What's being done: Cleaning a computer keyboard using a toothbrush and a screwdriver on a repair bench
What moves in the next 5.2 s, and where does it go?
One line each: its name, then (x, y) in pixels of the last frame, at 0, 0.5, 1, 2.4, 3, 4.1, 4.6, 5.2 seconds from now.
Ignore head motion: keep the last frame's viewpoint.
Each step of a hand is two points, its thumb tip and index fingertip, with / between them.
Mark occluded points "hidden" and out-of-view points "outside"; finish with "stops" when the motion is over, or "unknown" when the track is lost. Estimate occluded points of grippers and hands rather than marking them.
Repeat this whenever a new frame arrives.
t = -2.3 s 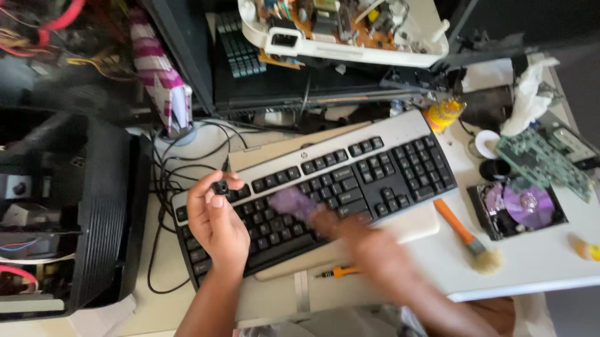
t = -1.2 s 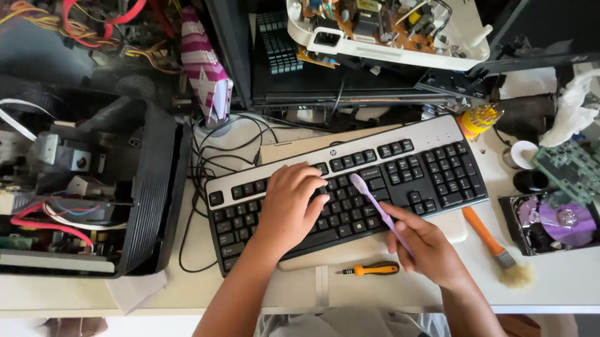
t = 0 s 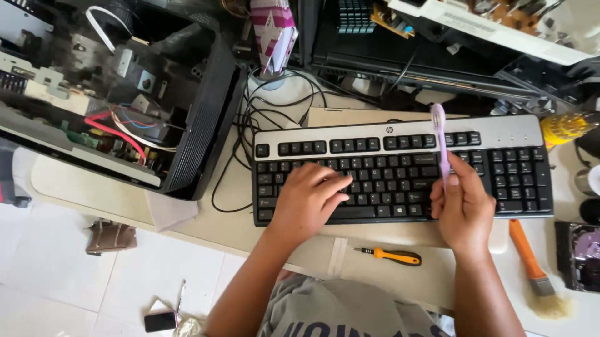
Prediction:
purple toothbrush: (443, 159) (451, 170) (491, 184) (435, 173) stops
left hand: (347, 193)/(349, 179) (356, 194)/(345, 189) (349, 186)/(339, 183) (336, 184)/(342, 183) (341, 184)/(346, 191) (344, 185)/(343, 190) (343, 190)/(341, 193) (343, 193)/(328, 186)
right hand: (455, 175)/(447, 154) (460, 187)/(456, 166) (478, 202)/(490, 190) (356, 180)/(352, 179) (359, 183)/(357, 179) (354, 186)/(357, 191) (351, 186)/(351, 184) (349, 192)/(353, 172)

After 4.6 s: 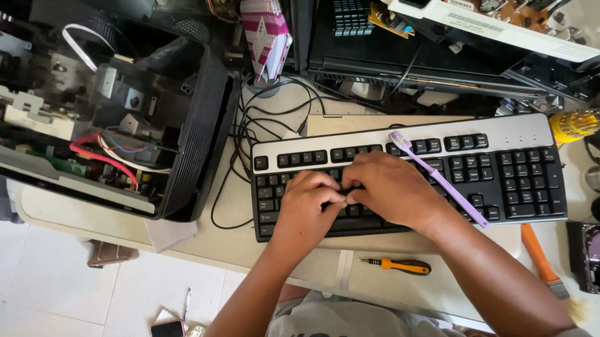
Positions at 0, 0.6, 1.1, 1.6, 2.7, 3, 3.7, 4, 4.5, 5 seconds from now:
purple toothbrush: (440, 179) (440, 179) (440, 179) (434, 180) (430, 173) (435, 177) (438, 174) (454, 167) (445, 170) (444, 167)
black and silver HP keyboard: (408, 177) (408, 177) (408, 177) (408, 177) (408, 177) (408, 177) (394, 183) (383, 170) (404, 164) (396, 169)
left hand: (343, 199)/(342, 202) (344, 203)/(328, 196) (324, 191)/(317, 190) (370, 233)/(332, 181) (363, 241)/(343, 200) (349, 248)/(300, 183) (279, 229)/(248, 189) (238, 257)/(228, 186) (334, 207)/(302, 178) (326, 205)/(305, 178)
right hand: (351, 195)/(352, 193) (350, 200)/(353, 180) (355, 192)/(352, 181) (423, 188)/(434, 170) (431, 189)/(437, 170) (437, 190)/(437, 172) (437, 185)/(438, 169) (456, 180)/(457, 164) (438, 177)/(444, 162) (449, 178)/(447, 162)

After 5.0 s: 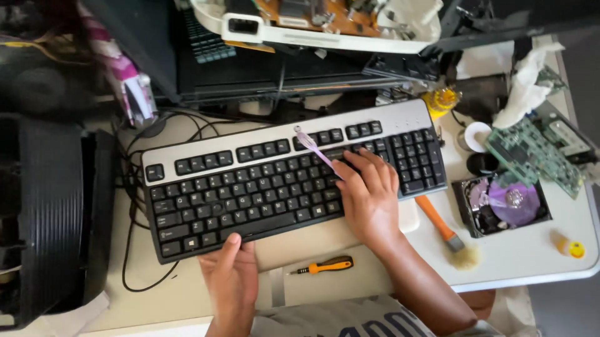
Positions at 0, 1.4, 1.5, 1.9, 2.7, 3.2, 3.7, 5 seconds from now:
purple toothbrush: (336, 168) (337, 170) (336, 170) (322, 179) (322, 179) (339, 180) (328, 231) (342, 298)
black and silver HP keyboard: (296, 180) (301, 178) (303, 178) (309, 173) (299, 177) (303, 171) (306, 169) (305, 176)
left hand: (237, 236)/(210, 213) (235, 235)/(213, 216) (236, 236)/(209, 218) (207, 237)/(212, 212) (204, 243)/(221, 215) (157, 275)/(149, 248) (183, 152)/(166, 133) (302, 207)/(276, 172)
right hand: (341, 179)/(335, 165) (342, 178)/(337, 163) (341, 179)/(336, 164) (265, 294)/(255, 230) (248, 267)/(251, 226) (317, 219)/(320, 185) (327, 215)/(329, 206) (325, 169)/(337, 131)

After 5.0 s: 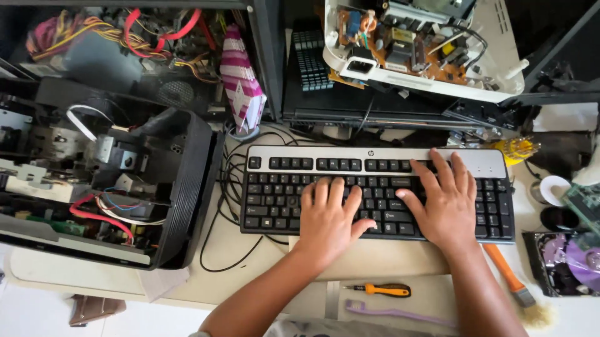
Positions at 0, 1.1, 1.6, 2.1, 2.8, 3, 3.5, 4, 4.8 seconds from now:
orange and black screwdriver: (379, 289) (379, 289) (379, 289) (379, 289) (379, 289) (379, 289) (379, 289) (399, 267) (373, 246)
left hand: (373, 223)/(356, 188) (340, 256)/(310, 220) (342, 244)/(312, 211) (353, 239)/(330, 197) (346, 258)/(327, 221) (342, 257)/(326, 216) (341, 258)/(330, 220) (341, 261)/(327, 221) (335, 242)/(325, 224)
right hand: (397, 194)/(413, 162) (400, 191)/(416, 161) (401, 191)/(416, 162) (401, 192)/(416, 164) (352, 259)/(353, 220) (330, 252)/(333, 216) (355, 258)/(343, 247) (402, 276)/(401, 264) (344, 225)/(342, 234)

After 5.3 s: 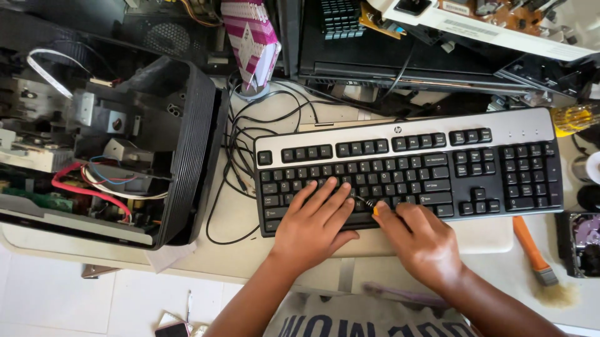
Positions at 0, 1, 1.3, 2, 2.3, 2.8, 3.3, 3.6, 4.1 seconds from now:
orange and black screwdriver: (381, 212) (380, 202) (380, 199) (383, 202) (382, 201) (379, 198) (398, 246) (395, 270) (398, 275)
left hand: (363, 233)/(351, 202) (367, 236)/(349, 199) (371, 240)/(345, 186) (371, 245)/(347, 190) (364, 241)/(345, 190) (369, 239)/(346, 186) (369, 241)/(354, 188) (373, 242)/(356, 192) (364, 241)/(322, 179)
right hand: (379, 214)/(380, 204) (361, 179)/(362, 201) (386, 196)/(379, 205) (393, 205)/(383, 212) (358, 186)/(361, 202) (381, 202)/(375, 205) (404, 255)/(398, 250) (390, 286)/(392, 275) (351, 237)/(358, 198)

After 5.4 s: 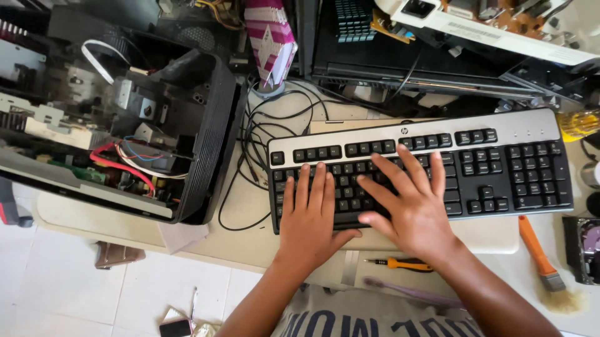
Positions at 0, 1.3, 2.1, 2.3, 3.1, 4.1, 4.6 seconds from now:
left hand: (363, 235)/(331, 175) (385, 235)/(354, 190) (383, 242)/(358, 197) (384, 243)/(358, 197) (369, 219)/(332, 183) (359, 198)/(326, 166) (361, 218)/(331, 172)
right hand: (357, 217)/(360, 179) (364, 241)/(386, 185) (376, 241)/(404, 193) (398, 237)/(421, 200) (387, 229)/(428, 184) (377, 217)/(407, 182) (379, 215)/(409, 183)

